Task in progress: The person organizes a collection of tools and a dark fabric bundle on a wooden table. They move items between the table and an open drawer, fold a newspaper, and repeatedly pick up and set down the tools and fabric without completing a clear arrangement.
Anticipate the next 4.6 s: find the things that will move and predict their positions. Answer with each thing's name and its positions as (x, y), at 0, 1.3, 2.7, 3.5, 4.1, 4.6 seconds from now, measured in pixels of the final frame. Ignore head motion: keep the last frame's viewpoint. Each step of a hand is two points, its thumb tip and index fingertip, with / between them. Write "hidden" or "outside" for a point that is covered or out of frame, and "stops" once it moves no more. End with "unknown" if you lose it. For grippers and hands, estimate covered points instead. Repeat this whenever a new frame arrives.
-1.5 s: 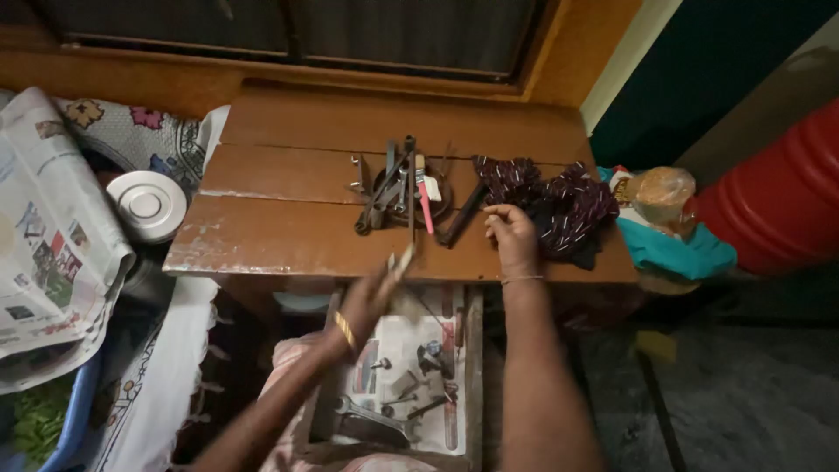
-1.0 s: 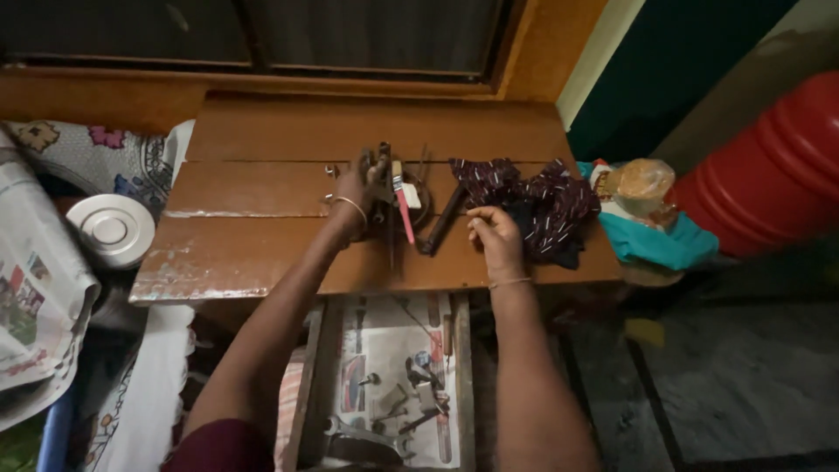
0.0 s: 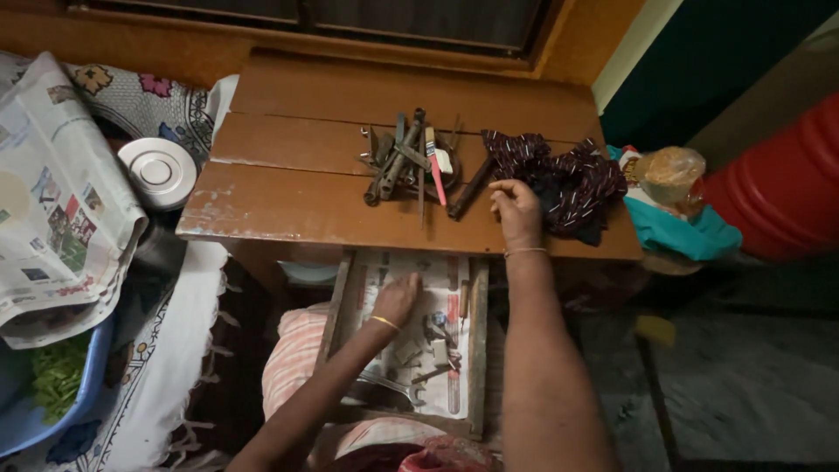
long thin wooden-handled screwdriver: (464, 294) (432, 164) (413, 177) stops
small grey metal plate: (410, 351) (410, 351) hidden hidden (447, 198) (471, 181)
left hand: (411, 293)/(416, 280) (445, 192)/(441, 185) (371, 420)/(379, 393) (398, 379)/(393, 360) (407, 368)/(409, 362) (410, 351)/(409, 344)
right hand: (496, 192)/(492, 186) (496, 190)/(492, 184) (384, 343)/(382, 333) (414, 357)/(409, 345) (441, 199)/(443, 191) (494, 159)/(495, 150)

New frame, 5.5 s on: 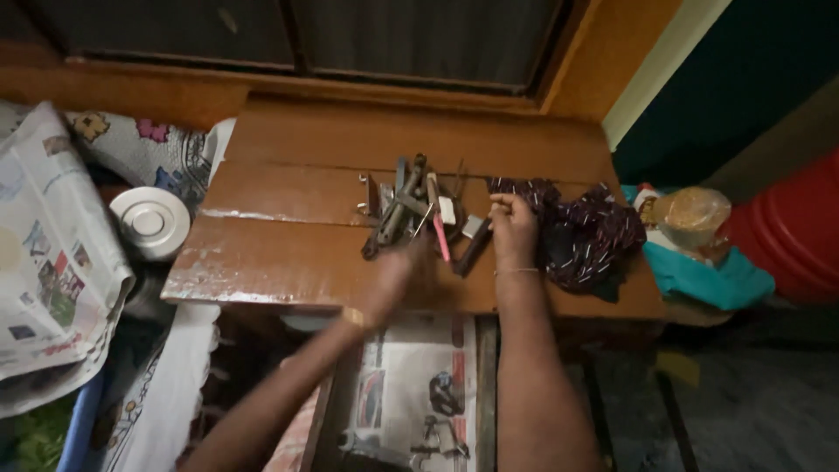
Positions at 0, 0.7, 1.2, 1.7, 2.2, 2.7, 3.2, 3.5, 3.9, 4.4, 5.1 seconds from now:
large open-ended steel wrench: (380, 452) (380, 452) (380, 452) (380, 452) (380, 452) (380, 452) (380, 452) (380, 452) (380, 452) (387, 461) outside
small rectangular metal block: (444, 437) (444, 437) (444, 437) (444, 437) (443, 425) (441, 414) (439, 404) (436, 387) stops
left hand: (430, 272)/(429, 254) (431, 413)/(441, 401) (431, 219)/(422, 208) (421, 350)/(433, 334) (423, 446)/(432, 418) (435, 442)/(439, 422) (431, 421)/(427, 405) (440, 335)/(438, 334) (433, 220)/(433, 211) (367, 449)/(365, 432) outside/(378, 454)

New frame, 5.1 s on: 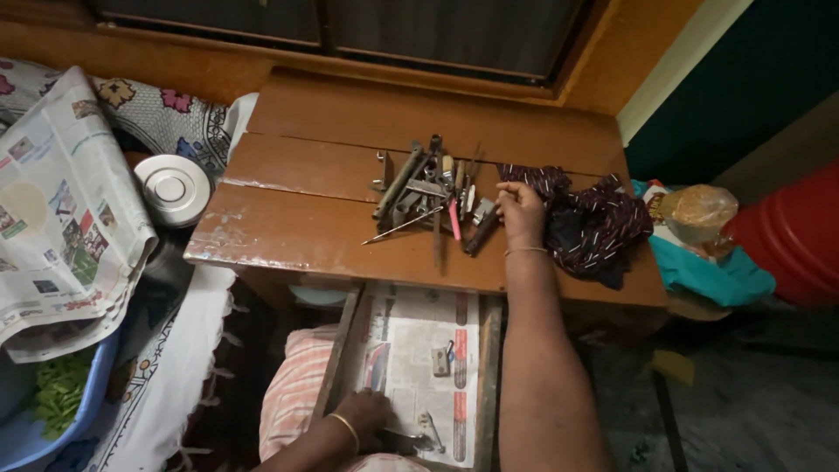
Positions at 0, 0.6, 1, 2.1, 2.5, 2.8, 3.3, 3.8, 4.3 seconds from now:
large open-ended steel wrench: (400, 437) (402, 419) (425, 228) (429, 181) stops
small rectangular metal block: (442, 362) (442, 362) (442, 362) (442, 362) (437, 353) (444, 326) (475, 219) stops
left hand: (388, 443)/(382, 421) (402, 422)/(402, 419) (420, 245)/(415, 237) (407, 254)/(408, 244) (410, 259)/(412, 253) (410, 260)/(413, 255) (407, 254)/(412, 249) (411, 260)/(413, 255) (409, 266)/(413, 262)
right hand: (501, 194)/(498, 186) (508, 189)/(505, 183) (505, 190)/(502, 182) (439, 317)/(437, 304) (433, 373)/(428, 360) (432, 337)/(436, 319) (389, 322)/(390, 317) (394, 433)/(385, 411) (419, 428)/(417, 423)

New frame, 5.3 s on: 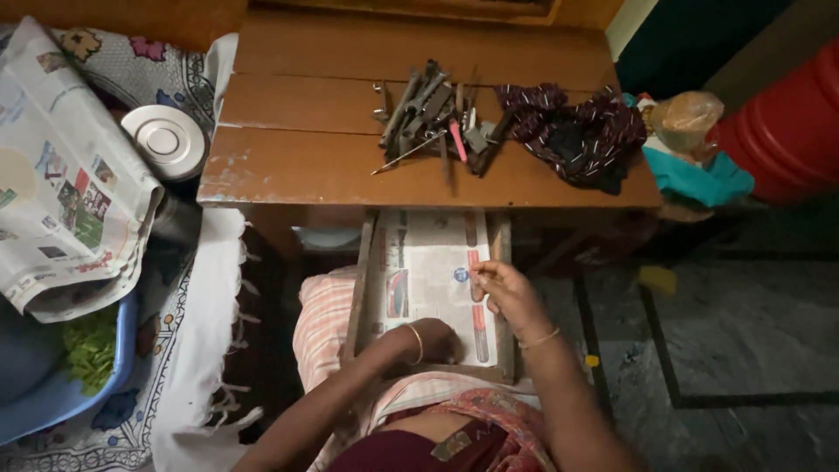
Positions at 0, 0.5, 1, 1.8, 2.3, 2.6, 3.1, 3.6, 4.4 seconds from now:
folded newspaper liner sheet: (430, 282) (430, 282) (430, 282) (433, 289) (448, 280) (437, 245) (455, 291) (455, 291) (451, 229)
dark flat metal bar: hidden hidden (428, 294) (523, 247) (532, 247) (538, 247) (528, 247) (527, 246) hidden
left hand: (450, 359)/(452, 359) (421, 353)/(421, 349) (426, 286)/(431, 264) (475, 288)/(489, 257) (470, 293)/(474, 286) (450, 308)/(452, 305) (412, 276)/(388, 225) (404, 305)/(391, 243) (293, 223)/(300, 198)
right hand: (482, 279)/(473, 272) (478, 286)/(471, 274) (465, 287)/(459, 274) (518, 264)/(509, 254) (526, 262)/(517, 252) (530, 262)/(521, 251) (522, 261)/(509, 252) (516, 261)/(506, 254) (515, 262)/(504, 251)

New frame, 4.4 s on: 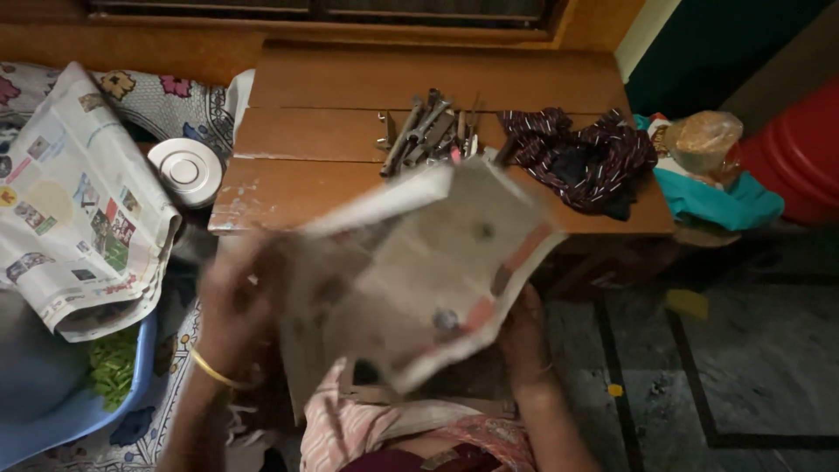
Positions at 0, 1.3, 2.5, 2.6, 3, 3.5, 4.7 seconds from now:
folded newspaper liner sheet: (419, 269) (305, 110) (328, 127) (327, 127) (332, 128) (336, 124) (342, 123)
dark maroon patterned cloth: (581, 160) (581, 160) (573, 178) (577, 177) (509, 219) (463, 357) (441, 327)
left hand: (282, 258)/(288, 235) (282, 157)/(286, 151) (291, 159)/(292, 152) (291, 158)/(292, 151) (292, 159)/(294, 154) (296, 161)/(300, 155) (300, 160)/(304, 153)
right hand: (513, 290)/(503, 278) (505, 132)/(510, 114) (542, 210)/(558, 161) (554, 209)/(576, 161) (517, 244)/(523, 215) (469, 402)/(460, 376) (453, 342)/(436, 330)

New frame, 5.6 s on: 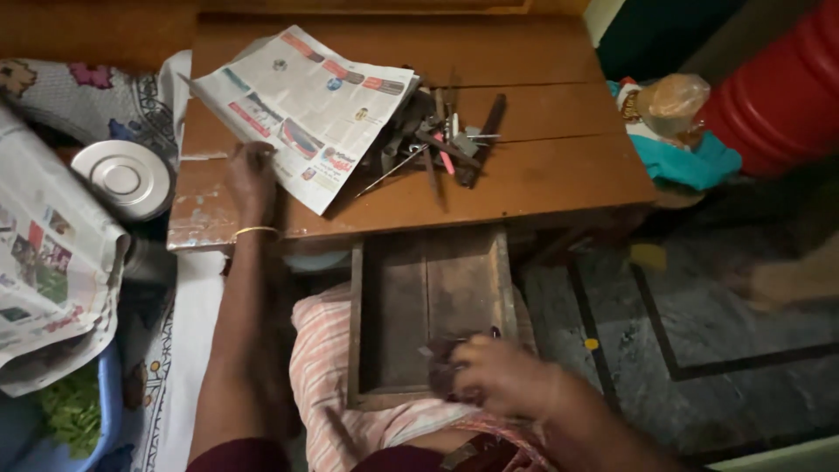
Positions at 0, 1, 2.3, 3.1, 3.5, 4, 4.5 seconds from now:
folded newspaper liner sheet: (308, 111) (307, 109) (287, 100) (475, 344) (426, 361) (432, 326) (384, 317)
dark maroon patterned cloth: (456, 364) (478, 346) (429, 334) (674, 311) (494, 391) (442, 447) (581, 317)
left hand: (264, 158)/(268, 150) (265, 157)/(272, 149) (233, 148)/(230, 130) (369, 389)/(379, 357) (393, 384)/(391, 355) (377, 371)/(370, 346) (313, 344)/(314, 324)
right hand: (482, 403)/(457, 399) (499, 354)/(480, 343) (427, 351)/(408, 336) (645, 341)/(687, 308) (525, 456)/(513, 443) outside/(476, 467) (556, 366)/(573, 346)

